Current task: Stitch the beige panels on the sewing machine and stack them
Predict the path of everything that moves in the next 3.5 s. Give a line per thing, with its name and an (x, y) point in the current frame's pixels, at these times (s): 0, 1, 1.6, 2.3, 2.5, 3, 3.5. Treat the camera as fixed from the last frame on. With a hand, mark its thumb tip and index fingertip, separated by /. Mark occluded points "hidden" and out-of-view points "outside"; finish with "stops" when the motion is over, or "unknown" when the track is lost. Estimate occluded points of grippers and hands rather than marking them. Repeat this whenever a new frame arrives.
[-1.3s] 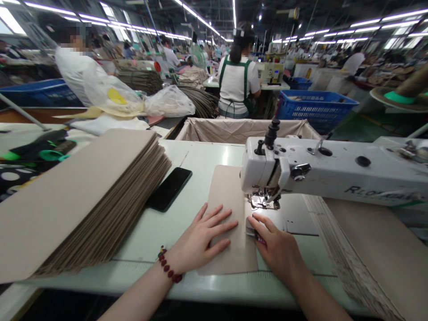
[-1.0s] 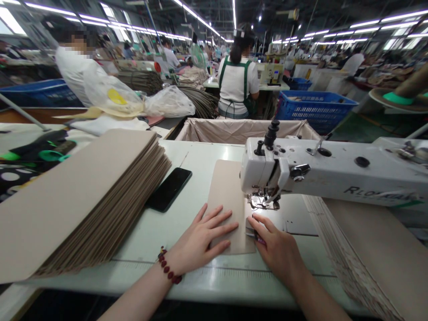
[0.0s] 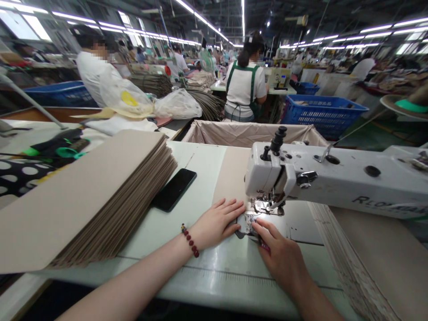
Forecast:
beige panel: (233, 177) hidden (233, 175) (217, 211) (191, 242) (217, 273) (218, 272)
thread snips: (261, 243) (261, 241) (261, 241) (261, 239) (294, 297) outside outside
right hand: (265, 243)/(252, 224) (265, 243)/(252, 224) (263, 242)/(252, 224) (265, 246)/(256, 230) (286, 288)/(276, 274) outside outside

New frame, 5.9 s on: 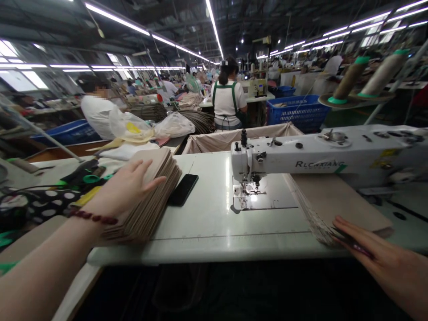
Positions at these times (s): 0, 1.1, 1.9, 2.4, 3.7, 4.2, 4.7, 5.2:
beige panel: (334, 202) (243, 246) (232, 240) (231, 238) (229, 212) (227, 196) (226, 182) (225, 174)
thread snips: (353, 243) hidden (250, 214) stops
left hand: (169, 181)/(157, 165) (249, 252)/(252, 226) (234, 225)/(235, 204) (232, 219)/(236, 200) (231, 217)/(235, 201) (231, 217)/(235, 201) (234, 219)/(239, 203) (237, 207)/(239, 191)
right hand: (351, 248)/(338, 222) (223, 293)/(219, 292) (254, 213)/(242, 201) stops

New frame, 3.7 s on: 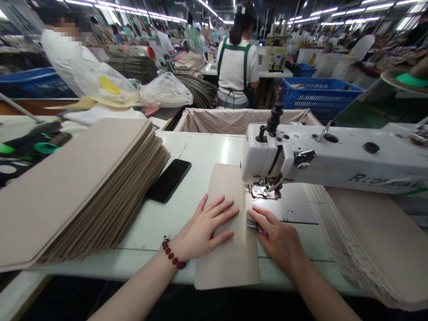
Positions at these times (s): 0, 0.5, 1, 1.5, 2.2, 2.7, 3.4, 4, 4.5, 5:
beige panel: (227, 218) (227, 197) (227, 179) (227, 167) (228, 164) (228, 162) (222, 181) (213, 244) (216, 250) (213, 253)
thread snips: (258, 229) (258, 229) (258, 228) (259, 228) (260, 228) (259, 228) (262, 227) (312, 294) (301, 298) (306, 303)
left hand: (231, 233)/(239, 210) (231, 233)/(240, 211) (236, 239)/(245, 215) (240, 218)/(246, 196) unknown
right hand: (261, 229)/(249, 211) (262, 229)/(250, 211) (263, 230)/(250, 211) (262, 228)/(250, 211) (262, 228)/(250, 213) (262, 228)/(250, 212) (261, 227)/(251, 213) (309, 306)/(307, 308) (296, 305)/(296, 309) (305, 312)/(305, 316)

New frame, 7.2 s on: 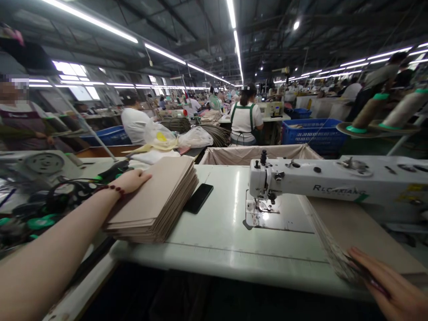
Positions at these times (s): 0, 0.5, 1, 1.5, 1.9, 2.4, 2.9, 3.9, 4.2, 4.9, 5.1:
beige panel: hidden (359, 227) (258, 262) (240, 255) (241, 252) (241, 251) (242, 249) (239, 226) (240, 216) (240, 198) (240, 194)
thread snips: hidden (391, 272) (307, 241) (264, 226) stops

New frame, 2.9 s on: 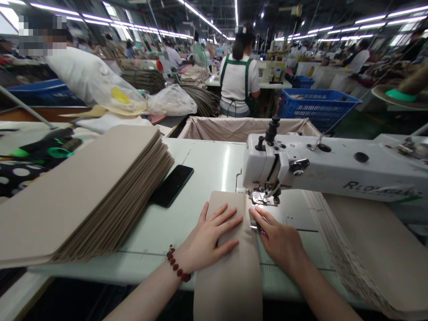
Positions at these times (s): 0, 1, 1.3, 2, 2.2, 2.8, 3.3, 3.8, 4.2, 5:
beige panel: (228, 254) (226, 226) (228, 212) (228, 187) (228, 182) (229, 169) (228, 169) (228, 170) (228, 172) (203, 244)
thread snips: (258, 228) (258, 228) (257, 228) (258, 228) (258, 227) (261, 229) (261, 229) (261, 228) (261, 228) (324, 318)
left hand: (236, 242)/(243, 218) (235, 240)/(243, 220) (235, 240)/(243, 221) (237, 245)/(245, 219) (239, 240)/(246, 214) (242, 218)/(245, 196) unknown
right hand: (265, 229)/(250, 209) (266, 229)/(251, 210) (266, 229)/(251, 210) (266, 230)/(251, 211) (267, 230)/(251, 211) (267, 231)/(253, 212) (266, 230)/(252, 212) (266, 230)/(252, 212) (266, 229)/(252, 213) (312, 310)/outside

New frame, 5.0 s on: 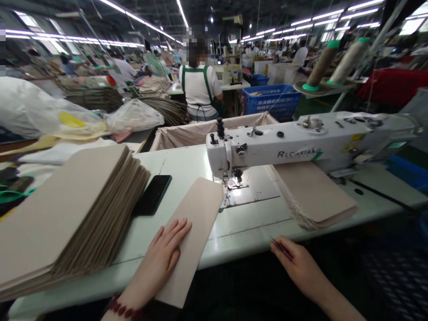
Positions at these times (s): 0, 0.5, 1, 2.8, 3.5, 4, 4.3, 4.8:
beige panel: (191, 234) (202, 243) (207, 246) (50, 206) (59, 203) (47, 216) stops
beige panel: (311, 189) (311, 189) (311, 189) (311, 189) (262, 218) (222, 241) (208, 247) (207, 239)
thread snips: (282, 249) (290, 261) (287, 256) hidden hidden hidden (226, 201) (232, 209)
left hand: (175, 248)/(189, 227) (198, 240)/(204, 244) (267, 251)/(277, 241) outside (104, 202)/(86, 173) (229, 257)/(231, 225) (211, 258)/(217, 232) (214, 223)/(218, 205)
right hand: (274, 247)/(279, 259) (282, 258)/(283, 266) (284, 258)/(286, 261) unknown

